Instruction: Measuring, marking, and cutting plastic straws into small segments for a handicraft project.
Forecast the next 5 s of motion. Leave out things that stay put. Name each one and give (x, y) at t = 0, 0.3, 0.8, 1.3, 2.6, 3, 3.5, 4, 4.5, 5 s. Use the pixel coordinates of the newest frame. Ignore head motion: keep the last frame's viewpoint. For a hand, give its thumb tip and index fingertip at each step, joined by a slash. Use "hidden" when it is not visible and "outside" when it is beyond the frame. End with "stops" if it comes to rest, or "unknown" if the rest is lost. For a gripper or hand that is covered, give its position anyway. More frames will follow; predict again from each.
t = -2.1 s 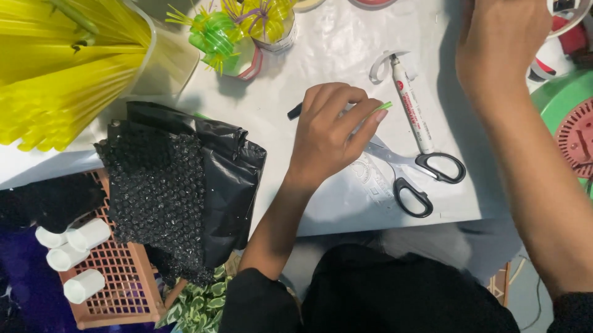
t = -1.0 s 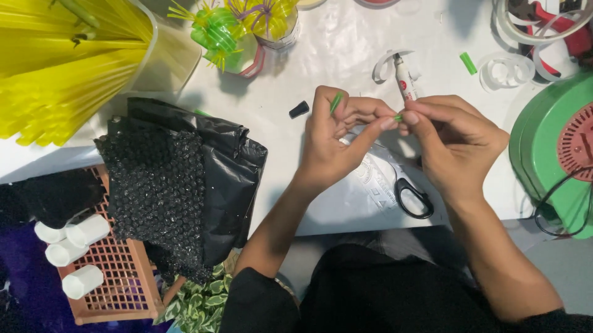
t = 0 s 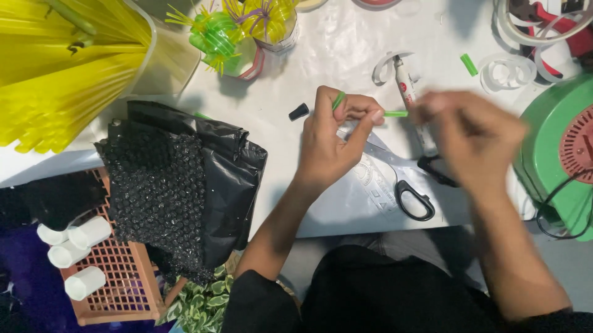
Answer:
short green straw segment: (338, 100) (340, 97) (343, 88) (362, 121) (362, 121) (362, 121) (362, 121) (359, 116) (369, 112) (382, 107)
short green straw segment: (396, 114) (377, 104) (362, 90) stops
short green straw segment: (469, 64) (465, 62) (453, 86) (408, 119) hidden (391, 116) hidden hidden hidden (341, 88)
left hand: (375, 113)/(345, 118) (357, 105)/(344, 107) (353, 110)/(344, 93) (343, 160)/(376, 107) (383, 119)/(384, 113) (382, 119)/(385, 115) (358, 102)/(361, 96) (340, 98)/(348, 97) (363, 115)/(357, 114) (380, 114)/(380, 111)
right hand: (433, 96)/(431, 91) (475, 78)/(472, 63) (457, 88)/(455, 83) (410, 127)/(423, 116) (394, 107)/(395, 113) (406, 108)/(391, 119) (414, 85)/(410, 121) (370, 127)/(371, 122) (374, 116)/(378, 110) (390, 112)/(394, 105)

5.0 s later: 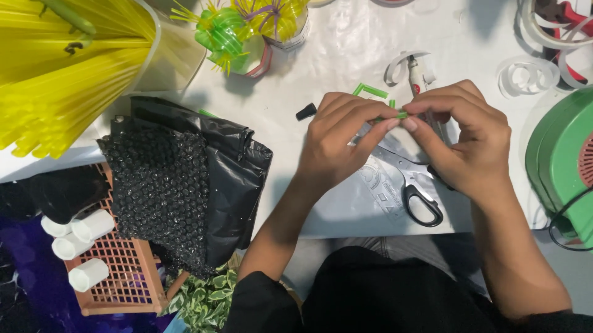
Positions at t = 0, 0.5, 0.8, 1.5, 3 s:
white marker pen: (417, 79) (417, 79) (417, 79) (417, 79) (420, 130)
black marker cap: (306, 112) (306, 112) (306, 112) (306, 112) (355, 113)
left hand: (394, 121)/(394, 117) (389, 122)/(391, 122) (395, 126)/(395, 121) (397, 130)/(398, 126) (365, 121)/(368, 92)
right hand: (404, 117)/(409, 110) (414, 106)/(402, 119) (404, 109)/(407, 121) (412, 110)/(408, 120) (429, 138)/(434, 122)

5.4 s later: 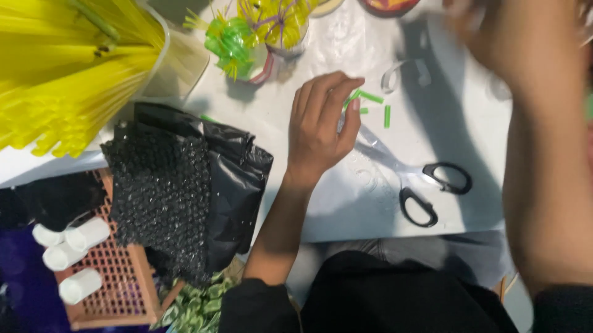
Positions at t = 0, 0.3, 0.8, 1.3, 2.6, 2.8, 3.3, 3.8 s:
short green straw segment: (363, 111) (363, 111) (363, 111) (363, 111) hidden hidden hidden (344, 81)
short green straw segment: (371, 96) (377, 75) (410, 65) stops
short green straw segment: (387, 116) (387, 116) (387, 116) (387, 116) (383, 123) (373, 109) (379, 107) (385, 104)
short green straw segment: (353, 96) (353, 96) (353, 96) (353, 96) (360, 89) (355, 87) (315, 70) (339, 79)
left hand: (353, 99)/(362, 81) (350, 97)/(359, 82) (352, 96)/(359, 82) (334, 112)/(356, 91) (339, 104)/(361, 83) (334, 94)/(354, 69) (306, 79)/(312, 57) (342, 87)/(364, 74)

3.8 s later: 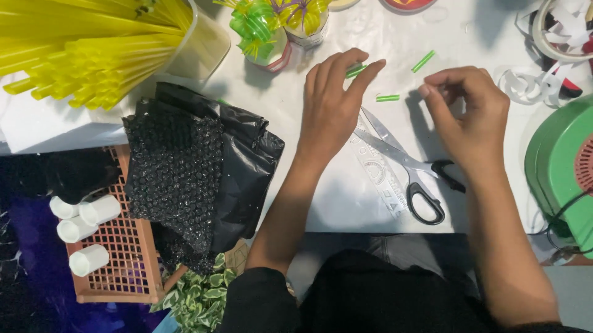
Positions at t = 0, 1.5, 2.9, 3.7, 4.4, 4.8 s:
black-handled scissors: (412, 166) (412, 166) (412, 159) (415, 166) (420, 175) (417, 166)
clear plastic ruler: (373, 164) (373, 164) (373, 164) (370, 161) (366, 148) (504, 63)
left hand: (356, 78)/(378, 65) (403, 117)/(408, 117) (282, 271)/(275, 264) (410, 232)/(394, 193) (418, 218)/(424, 211) (521, 97)/(506, 105)
right hand: (426, 85)/(431, 83) (404, 122)/(439, 110) (413, 143)/(419, 132) (413, 219)/(441, 159) (420, 225)/(455, 176) (415, 213)/(444, 166)

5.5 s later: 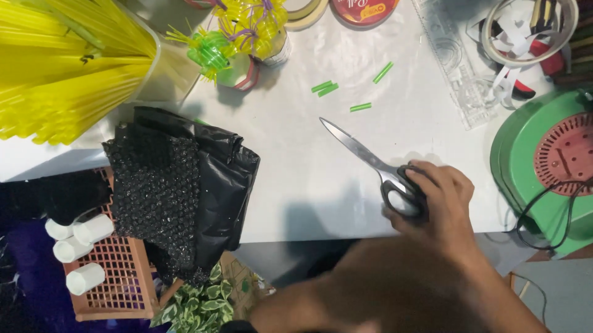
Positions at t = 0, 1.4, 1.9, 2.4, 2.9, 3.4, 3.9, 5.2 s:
black-handled scissors: (381, 168) (371, 160) stops
long yellow straw: hidden hidden hidden hidden hidden hidden (262, 294) (296, 198)
left hand: (444, 286)/(448, 246) (115, 196)/(63, 196) unknown
right hand: (386, 210)/(411, 172) (399, 231)/(418, 185) (401, 233)/(416, 189) (401, 231)/(418, 187) (400, 230)/(418, 187) (402, 225)/(419, 182) (406, 206)/(432, 177) (447, 103)/(478, 76)

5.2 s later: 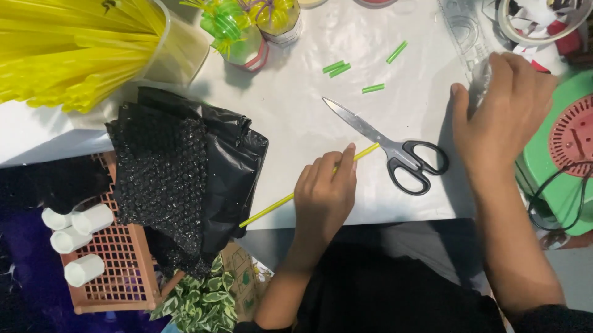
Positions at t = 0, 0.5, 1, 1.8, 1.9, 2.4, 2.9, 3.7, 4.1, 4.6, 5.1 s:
short green straw segment: (372, 89) (372, 89) (372, 89) (393, 133) (396, 132) (396, 137) stops
long yellow straw: (310, 186) (302, 187) (302, 189) (384, 141) (386, 141) (379, 184) (387, 144) stops
left hand: (350, 161)/(352, 148) (348, 161)/(350, 160) (336, 163)/(341, 155) (383, 153)/(382, 139) (386, 155)/(386, 142) (388, 156)/(394, 147) (386, 154)/(393, 148) (389, 153)/(388, 150) (385, 152)/(387, 149) stops
right hand: (462, 89)/(495, 59) (457, 62)/(489, 29) (390, 83)/(393, 67) (391, 138)/(399, 123) (395, 137)/(400, 118) (396, 136)/(398, 121) (395, 133)/(398, 122) (395, 126)/(403, 121) stops

